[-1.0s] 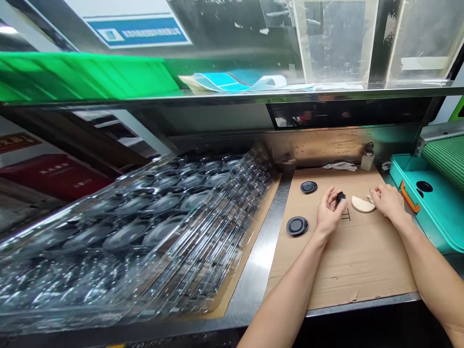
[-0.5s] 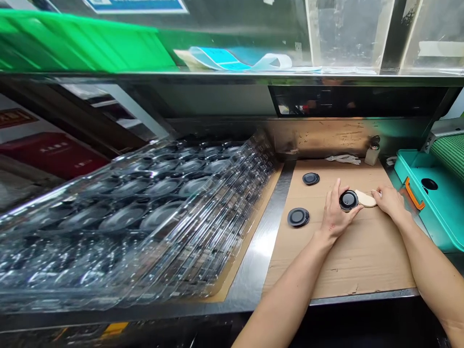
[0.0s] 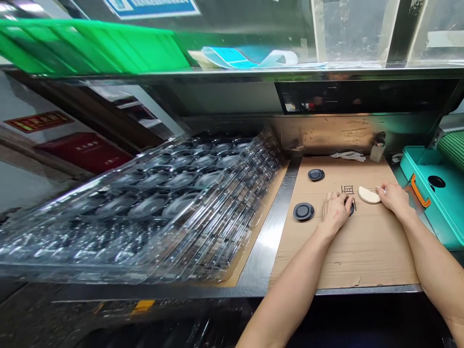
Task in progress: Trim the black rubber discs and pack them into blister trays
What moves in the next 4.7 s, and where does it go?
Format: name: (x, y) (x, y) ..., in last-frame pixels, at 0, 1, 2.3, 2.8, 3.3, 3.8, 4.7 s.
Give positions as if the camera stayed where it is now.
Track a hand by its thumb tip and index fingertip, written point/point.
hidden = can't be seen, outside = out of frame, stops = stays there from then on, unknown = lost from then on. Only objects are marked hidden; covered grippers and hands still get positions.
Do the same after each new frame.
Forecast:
black rubber disc: (350, 206) (307, 209) stops
black rubber disc: hidden hidden outside outside outside (349, 198) (343, 195)
left hand: (351, 198)/(349, 199) (311, 221)/(314, 194) (389, 185)/(390, 169) outside outside (349, 192)/(349, 193) (350, 187)/(353, 191)

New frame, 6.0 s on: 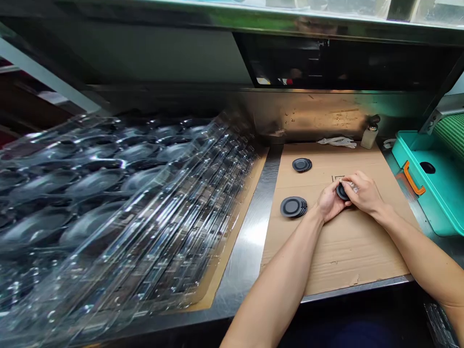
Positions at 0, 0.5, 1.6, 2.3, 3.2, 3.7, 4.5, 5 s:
black rubber disc: (343, 190) (347, 194) (354, 198) (336, 186) (338, 186) (341, 190) (338, 187) (337, 186)
small white wiping cloth: (349, 180) (355, 185) hidden (367, 178) (352, 185) (344, 190) (353, 217) (356, 216)
left hand: (341, 177)/(348, 184) (340, 173)/(353, 192) (348, 177)/(359, 202) (323, 178)/(343, 180) (327, 172)/(343, 184) (326, 173)/(341, 184) stops
right hand: (345, 183)/(341, 182) (351, 185)/(348, 186) (356, 188)/(356, 191) (355, 173)/(353, 177) (340, 192)/(336, 196) (344, 191)/(339, 193) (338, 194)/(334, 196) (339, 193)/(334, 196)

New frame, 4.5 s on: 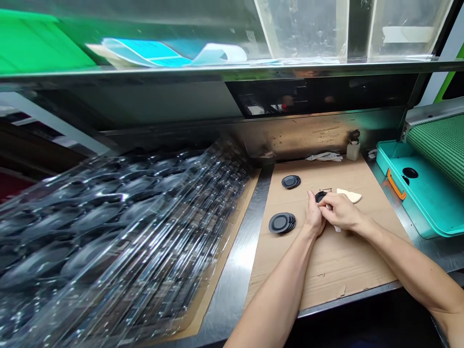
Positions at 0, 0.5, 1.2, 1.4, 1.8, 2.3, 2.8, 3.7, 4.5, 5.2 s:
black rubber disc: (321, 198) (321, 197) (312, 196) (313, 194) (329, 199) (326, 196) (311, 194) (319, 192) (320, 196) (318, 196)
cream half-round sponge: (350, 195) (350, 195) (350, 195) (350, 195) (350, 195) (350, 195) (341, 192) (318, 194) (327, 197) (336, 186)
small white wiping cloth: (336, 225) (338, 225) (359, 203) (363, 202) (322, 207) (330, 224) (355, 229) stops
left hand: (310, 187)/(327, 193) (308, 187)/(327, 191) (302, 192)/(314, 186) (302, 189)/(316, 185) (321, 186)/(333, 189) (317, 188)/(328, 187) (300, 188)/(314, 186) (313, 189)/(324, 184) (314, 187)/(322, 184) (308, 189)/(319, 186)
right hand: (324, 205)/(321, 207) (325, 204)/(320, 207) (355, 187)/(351, 188) (363, 185)/(360, 187) (332, 188)/(331, 190) (326, 208)/(325, 212) (343, 195)/(342, 187) (322, 203)/(316, 195) (325, 205)/(322, 190) (336, 185)/(336, 178)

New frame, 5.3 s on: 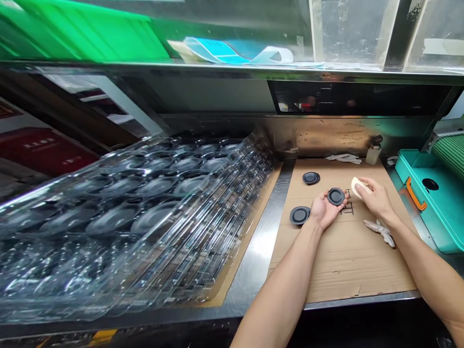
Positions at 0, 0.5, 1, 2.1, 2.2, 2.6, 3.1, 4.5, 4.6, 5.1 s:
black rubber disc: (336, 196) (334, 195) (342, 201) (347, 206) (348, 207) (346, 204) (350, 209) (344, 206) (345, 206) (344, 198)
cream half-round sponge: (358, 188) (356, 195) (348, 195) (385, 204) stops
small white wiping cloth: (380, 231) (380, 231) (380, 231) hidden hidden hidden hidden (349, 202) (350, 202) (359, 211)
left hand: (329, 190)/(339, 187) (324, 187)/(344, 191) (334, 189)/(352, 201) (345, 188)/(354, 201) (349, 189)/(353, 202) (339, 190)/(353, 201) (348, 190)/(352, 204) (343, 193)/(344, 197) (343, 193)/(345, 197) (337, 192)/(349, 191)
right hand: (356, 185)/(357, 180) (357, 193)/(356, 189) (352, 197)/(347, 194) (352, 197)/(348, 200) (353, 198)/(351, 203) (355, 192)/(352, 193) (351, 200)/(350, 203) (351, 203)/(350, 207) (351, 203)/(349, 206) (346, 203)/(345, 206)

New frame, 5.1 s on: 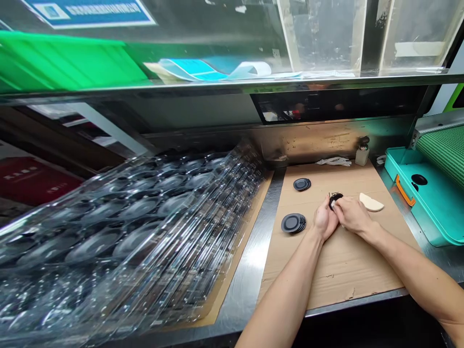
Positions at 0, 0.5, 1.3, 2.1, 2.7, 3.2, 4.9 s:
stack of black rubber discs: (302, 184) (302, 184) (302, 184) (302, 184) (302, 184) hidden (351, 342)
cream half-round sponge: (370, 202) (370, 202) (340, 192) (359, 187) (360, 186) (358, 188) (364, 183)
small white wiping cloth: (348, 211) (358, 218) (348, 226) stops
left hand: (327, 194)/(340, 193) (326, 195)/(338, 194) (326, 194)/(333, 191) (356, 207)/(331, 182) (337, 206)/(334, 198) unknown
right hand: (337, 204)/(337, 207) (350, 197)/(349, 201) (340, 202)/(338, 197) (358, 190)/(359, 184) (359, 190)/(359, 184) (356, 192)/(356, 187) unknown

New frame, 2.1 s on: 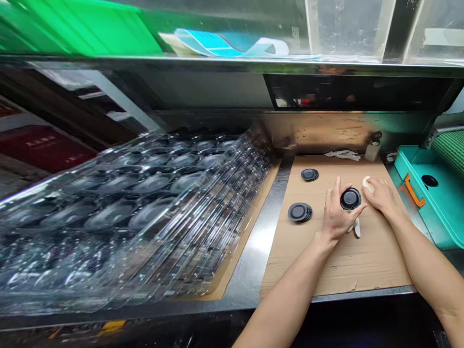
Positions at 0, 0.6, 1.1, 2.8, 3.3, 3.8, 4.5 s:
black rubber disc: (350, 198) (339, 200) hidden hidden hidden hidden hidden
stack of black rubber discs: (310, 174) (310, 174) hidden (348, 334) (339, 299) stops
left hand: (365, 203)/(342, 175) (344, 200)/(341, 192) unknown

